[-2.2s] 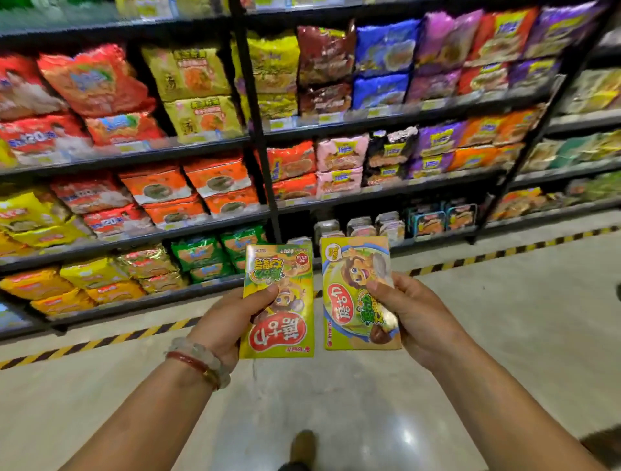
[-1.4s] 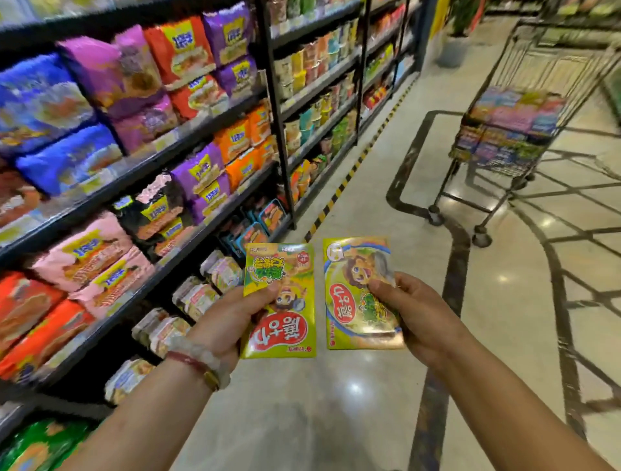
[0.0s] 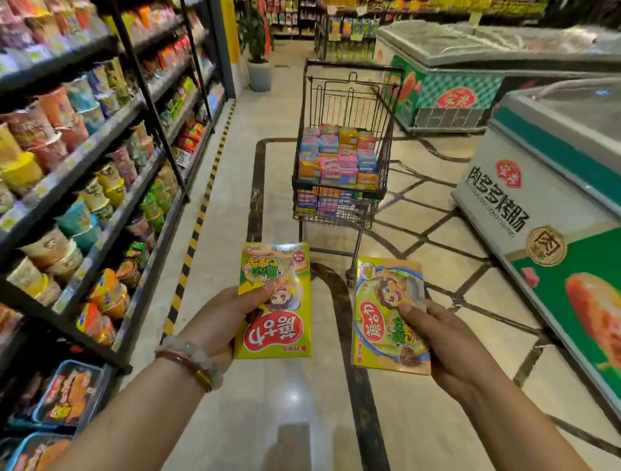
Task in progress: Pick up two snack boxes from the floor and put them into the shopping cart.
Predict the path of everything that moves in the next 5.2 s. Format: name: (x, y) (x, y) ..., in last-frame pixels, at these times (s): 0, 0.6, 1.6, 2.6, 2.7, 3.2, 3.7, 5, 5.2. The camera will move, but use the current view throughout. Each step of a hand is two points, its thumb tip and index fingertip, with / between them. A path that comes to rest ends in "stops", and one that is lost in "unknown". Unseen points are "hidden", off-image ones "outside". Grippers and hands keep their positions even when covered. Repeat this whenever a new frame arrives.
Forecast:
yellow-green mushroom biscuit box: (275, 300) (318, 200) (298, 118) (346, 138) (348, 141) (350, 146) (351, 154) stops
lime mushroom biscuit box with blue ring: (391, 315) (397, 211) (358, 124) (369, 132) (369, 134) (367, 148) stops
left hand: (277, 284)/(287, 290) (323, 182)/(326, 192) (301, 106)/(304, 111) (350, 122)/(341, 136) (352, 126)/(343, 137) (353, 141)/(341, 133) (351, 148)/(346, 154) (343, 83)/(338, 86) (336, 53)/(331, 48)
right hand: (398, 304)/(388, 301) (403, 204)/(398, 206) (361, 120)/(360, 124) (376, 127)/(374, 130) (375, 129)/(373, 132) (374, 141)/(371, 146) (370, 149)/(372, 147) (351, 85)/(353, 77) (350, 46)/(347, 40)

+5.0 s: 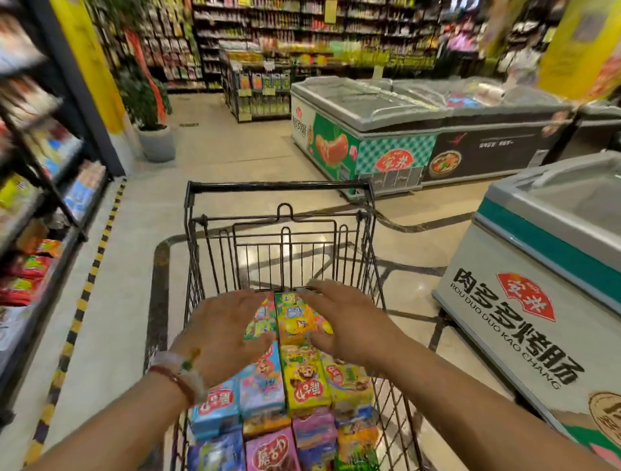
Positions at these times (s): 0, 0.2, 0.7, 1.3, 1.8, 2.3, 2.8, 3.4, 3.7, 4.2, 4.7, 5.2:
left hand: (275, 331)/(261, 304) (231, 359)/(217, 263) unknown
right hand: (301, 328)/(297, 281) (290, 336)/(266, 247) unknown

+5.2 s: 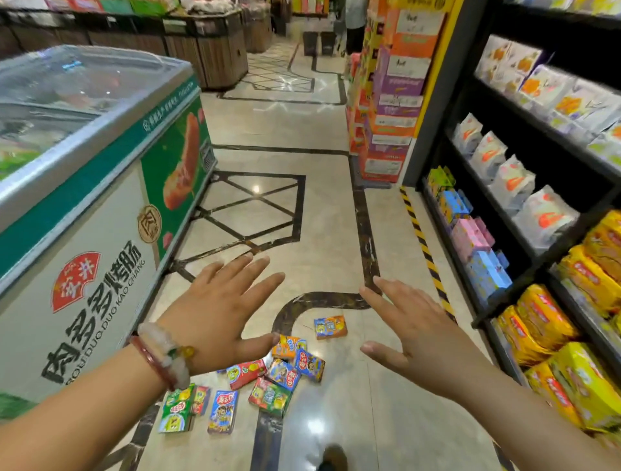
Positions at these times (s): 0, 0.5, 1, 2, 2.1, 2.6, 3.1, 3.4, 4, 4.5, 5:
orange SpongeBob snack box: (288, 347) (288, 347) (288, 347) (286, 326) (285, 315) (287, 236) (290, 193) (273, 193) (313, 250) outside hidden
blue mushroom biscuit box: (310, 364) (310, 364) (310, 364) (311, 342) (312, 330) (327, 248) (352, 203) (351, 211) (425, 328) hidden hidden
left hand: (282, 324)/(270, 278) (292, 267)/(288, 245) (286, 325)/(283, 318) (288, 324)/(279, 327) (288, 313)/(283, 319) (286, 235)/(291, 241) (290, 191)/(297, 198) (278, 187)/(286, 197) (324, 245)/(333, 259) outside unknown
right hand: (358, 329)/(362, 296) (330, 258)/(334, 253) (311, 344)/(309, 329) (313, 343)/(313, 337) (313, 331)/(315, 328) (331, 244)/(328, 244) (358, 199)/(354, 200) (355, 206)/(355, 209) (434, 328)/(434, 321) unknown

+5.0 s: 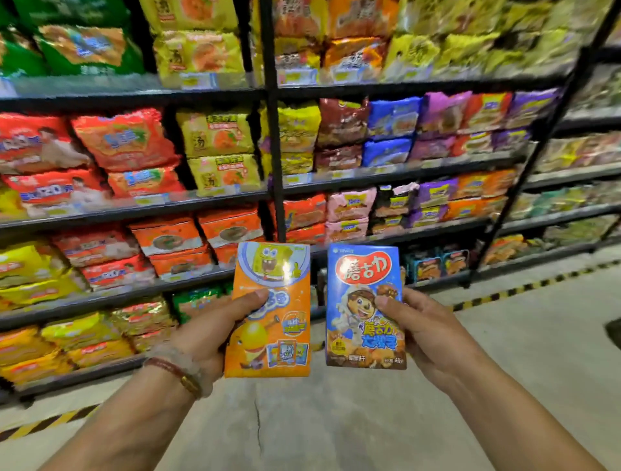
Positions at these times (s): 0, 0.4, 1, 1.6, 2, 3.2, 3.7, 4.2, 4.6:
orange SpongeBob snack box: (270, 309) (421, 256) (609, 246) outside outside outside outside outside outside
blue mushroom biscuit box: (366, 306) (504, 271) outside outside outside outside outside outside outside
left hand: (269, 293)/(281, 298) (430, 241)/(435, 250) outside outside outside outside outside outside outside
right hand: (373, 300)/(366, 297) (521, 262)/(509, 264) outside outside outside outside outside outside outside

